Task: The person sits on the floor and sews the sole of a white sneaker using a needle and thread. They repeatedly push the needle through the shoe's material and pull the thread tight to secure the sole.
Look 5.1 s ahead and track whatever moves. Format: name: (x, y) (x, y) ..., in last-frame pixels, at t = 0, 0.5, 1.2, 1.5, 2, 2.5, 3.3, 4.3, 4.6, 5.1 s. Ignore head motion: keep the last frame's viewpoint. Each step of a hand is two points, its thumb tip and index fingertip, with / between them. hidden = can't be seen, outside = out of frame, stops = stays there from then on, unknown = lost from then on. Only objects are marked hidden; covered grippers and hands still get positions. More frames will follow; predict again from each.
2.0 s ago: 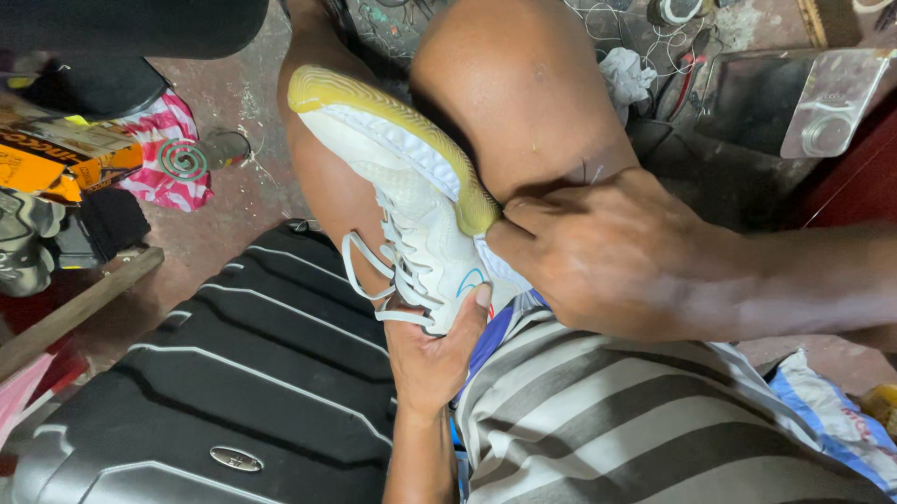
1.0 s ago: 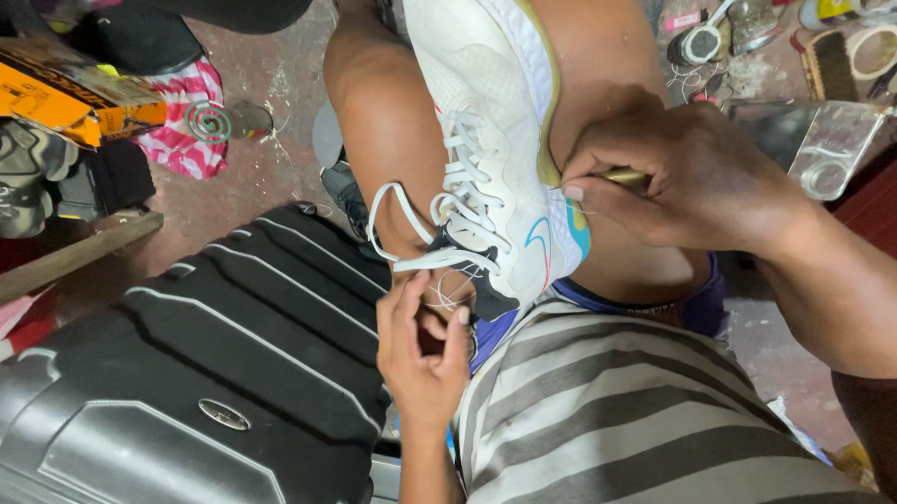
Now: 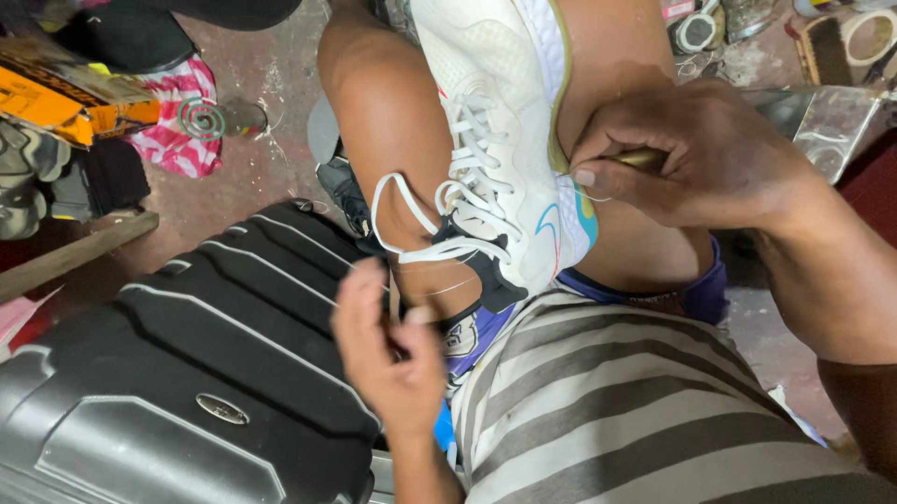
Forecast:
white sneaker with gum sole: (507, 143) (490, 144) (479, 166) (478, 163) (483, 163) (469, 167) (497, 110) (487, 115) stops
brass-handled sewing awl: (628, 158) (607, 177) hidden hidden hidden (614, 165) (657, 179) (591, 214) (614, 172) (580, 207)
white sewing thread: (446, 290) (464, 306) hidden hidden hidden (561, 192) (625, 173) (549, 223) (561, 211) (546, 245)
left hand: (423, 301)/(379, 272) (416, 318)/(435, 316) (486, 253)/(486, 238) (495, 252)/(493, 228) (497, 260)/(497, 232) (479, 254)/(483, 242) (594, 195)/(591, 179) (594, 229)/(551, 118) (600, 236)/(532, 125) (579, 245)/(511, 155)
right hand: (584, 180)/(586, 164) (576, 189)/(576, 174) (592, 204)/(589, 191) (596, 204)/(581, 190) (567, 218)/(581, 194) (589, 200)/(662, 147) (626, 210)/(650, 172) (566, 234)/(577, 212) (586, 171)/(610, 160) (549, 232)/(545, 211)

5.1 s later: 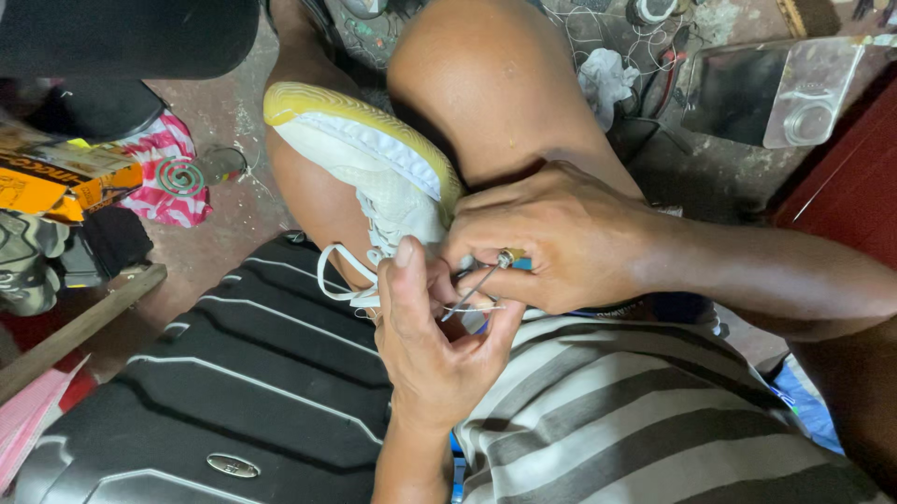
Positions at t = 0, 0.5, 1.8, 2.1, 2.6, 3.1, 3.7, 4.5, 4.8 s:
white sneaker with gum sole: (385, 185) (388, 196) (392, 205) (405, 196) (406, 204) (409, 187) (402, 198) (406, 209) (408, 213)
brass-handled sewing awl: (502, 260) (601, 143) (511, 254) (512, 244) (509, 245) (512, 236) (509, 237) (496, 250) (518, 272)
white sewing thread: (469, 308) (478, 162) (482, 142) (490, 132) (482, 142) (509, 114) (492, 123) (482, 161) (345, 320)
left hand: (516, 290)/(402, 242) (522, 282)/(399, 241) (407, 342)/(380, 332) (399, 351)/(384, 335) (432, 326)/(423, 302) (344, 366)/(359, 395) (419, 318)/(407, 344) (412, 335)/(399, 315) (422, 308)/(423, 316)
right hand: (475, 290)/(466, 271) (575, 157)/(599, 103) (464, 321)/(457, 221) (469, 304)/(467, 204) (467, 300)/(463, 211) (463, 299)/(470, 203) (463, 302)/(461, 201) (458, 311)/(455, 205) (493, 320)/(476, 195)

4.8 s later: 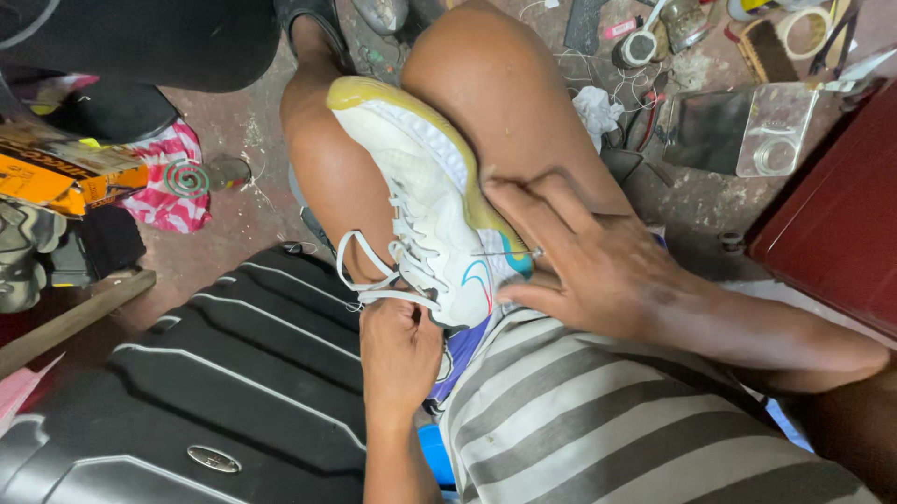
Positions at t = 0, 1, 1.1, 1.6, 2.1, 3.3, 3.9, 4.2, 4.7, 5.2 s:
white sneaker with gum sole: (428, 199) (425, 205) (427, 207) (425, 206) (432, 217) (430, 212) stops
brass-handled sewing awl: (530, 253) (568, 224) (581, 217) (509, 230) (488, 259) (517, 243) hidden hidden hidden hidden
white sewing thread: (353, 305) (519, 236) (525, 234) (364, 305) (360, 317) (516, 184) stops
left hand: (432, 294)/(431, 303) (433, 298)/(423, 339) (437, 298)/(420, 335) (447, 305)/(448, 301) (451, 327)/(443, 338) (472, 303)/(456, 263) (474, 304)/(460, 266) (473, 303)/(464, 275) (474, 301)/(468, 284) (475, 300)/(468, 275)
right hand: (503, 301)/(496, 180) (544, 239)/(549, 234) (546, 233)/(558, 232) (483, 241)/(494, 252) (466, 254)/(482, 255) (543, 249)/(513, 226) (555, 269)/(502, 227) (544, 261)/(504, 225) (556, 272)/(507, 232) (570, 279)/(509, 228)

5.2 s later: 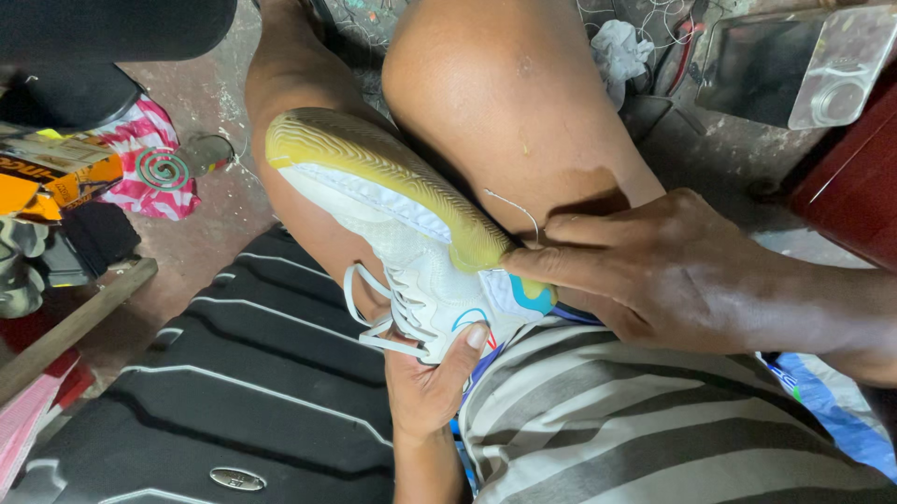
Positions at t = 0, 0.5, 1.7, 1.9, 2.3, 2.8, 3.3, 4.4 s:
white sneaker with gum sole: (411, 235) (416, 237) (432, 223) (430, 213) (411, 241) stops
brass-handled sewing awl: hidden hidden (571, 239) (570, 232) (559, 253) hidden hidden (574, 218)
white sewing thread: (520, 209) (520, 209) (408, 371) (508, 176) (486, 193) (471, 191) hidden (511, 252)
left hand: (478, 328)/(469, 298) (483, 325)/(478, 310) (360, 399)/(319, 388) (441, 365)/(409, 340) (379, 417)/(395, 402) (441, 321)/(449, 332) (437, 309)/(435, 294) (435, 341)/(440, 329)
right hand: (587, 303)/(512, 253) (582, 294)/(510, 248) (530, 259)/(521, 244) (528, 254)/(528, 238) (516, 272)/(502, 256) (530, 275)/(521, 263) (547, 271)/(526, 261) (561, 247)/(614, 205)

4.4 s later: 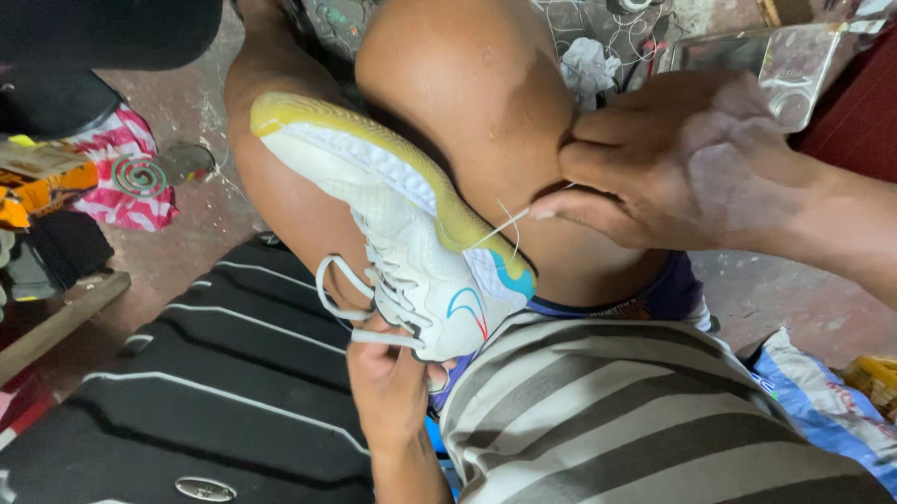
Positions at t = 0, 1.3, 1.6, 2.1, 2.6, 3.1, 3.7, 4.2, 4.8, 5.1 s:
white sneaker with gum sole: (399, 224) (398, 194) (390, 192) (397, 195) (392, 191) (411, 219) (408, 200) (410, 217) (409, 210) (404, 204)
brass-handled sewing awl: (558, 192) (599, 271) (533, 267) (585, 157) (564, 212) (545, 261) (522, 243) (567, 252) (552, 233) (540, 227)
white sewing thread: (498, 230) (512, 253) (485, 302) (526, 195) (523, 184) (524, 166) (518, 145) (503, 167) (385, 351) (387, 334)
left hand: (422, 324)/(428, 313) (512, 270)/(497, 201) (528, 275)/(455, 185) (538, 286)/(452, 203) (492, 310)/(470, 265) (443, 325)/(436, 308) (367, 361)/(362, 364) (438, 312)/(428, 295) (414, 322)/(416, 326) (436, 323)/(431, 318)
right hand: (545, 219)/(595, 179) (556, 282)/(553, 270) (508, 297)/(513, 272) (573, 170)/(591, 140) (547, 278)/(520, 231) (503, 339)/(498, 225) (472, 305)/(487, 202) (553, 293)/(531, 175) (515, 256)/(529, 243) (500, 247)/(521, 246)

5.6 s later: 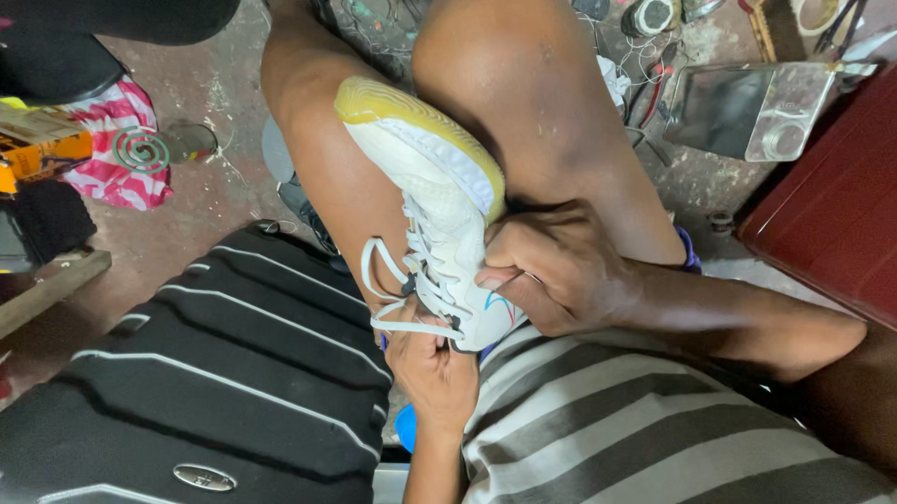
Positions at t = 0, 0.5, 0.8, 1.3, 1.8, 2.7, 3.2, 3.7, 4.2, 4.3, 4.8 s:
white sneaker with gum sole: (437, 210) (445, 206) (441, 211) (438, 218) (444, 219) (449, 203) (459, 202) (490, 194) (496, 197) (492, 190) (461, 207)
brass-handled sewing awl: (521, 273) (547, 254) (550, 260) (553, 268) hidden hidden hidden (625, 225) (636, 226) (630, 223) hidden
white sewing thread: (390, 297) (385, 325) (550, 184) (550, 184) (550, 184) (550, 184) (538, 172) (367, 326) (378, 356) (449, 364) (548, 185)
left hand: (462, 315)/(449, 335) (531, 332)/(484, 304) (486, 312)/(479, 285) (487, 318)/(481, 284) (488, 320)/(478, 288) (510, 302)/(502, 289) (429, 382)/(437, 374) (353, 372)/(363, 374) (462, 353)/(440, 341) (444, 380)/(432, 379) (470, 336)/(470, 317)
right hand: (488, 275)/(502, 266) (498, 260)/(515, 252) (654, 208)/(642, 206) (578, 277)/(556, 258) (580, 282)/(551, 257) (587, 274)/(569, 256) (552, 252)/(551, 244) (590, 239)/(573, 223) (592, 243)/(580, 225) (590, 243)/(573, 225) (571, 255)/(570, 251)

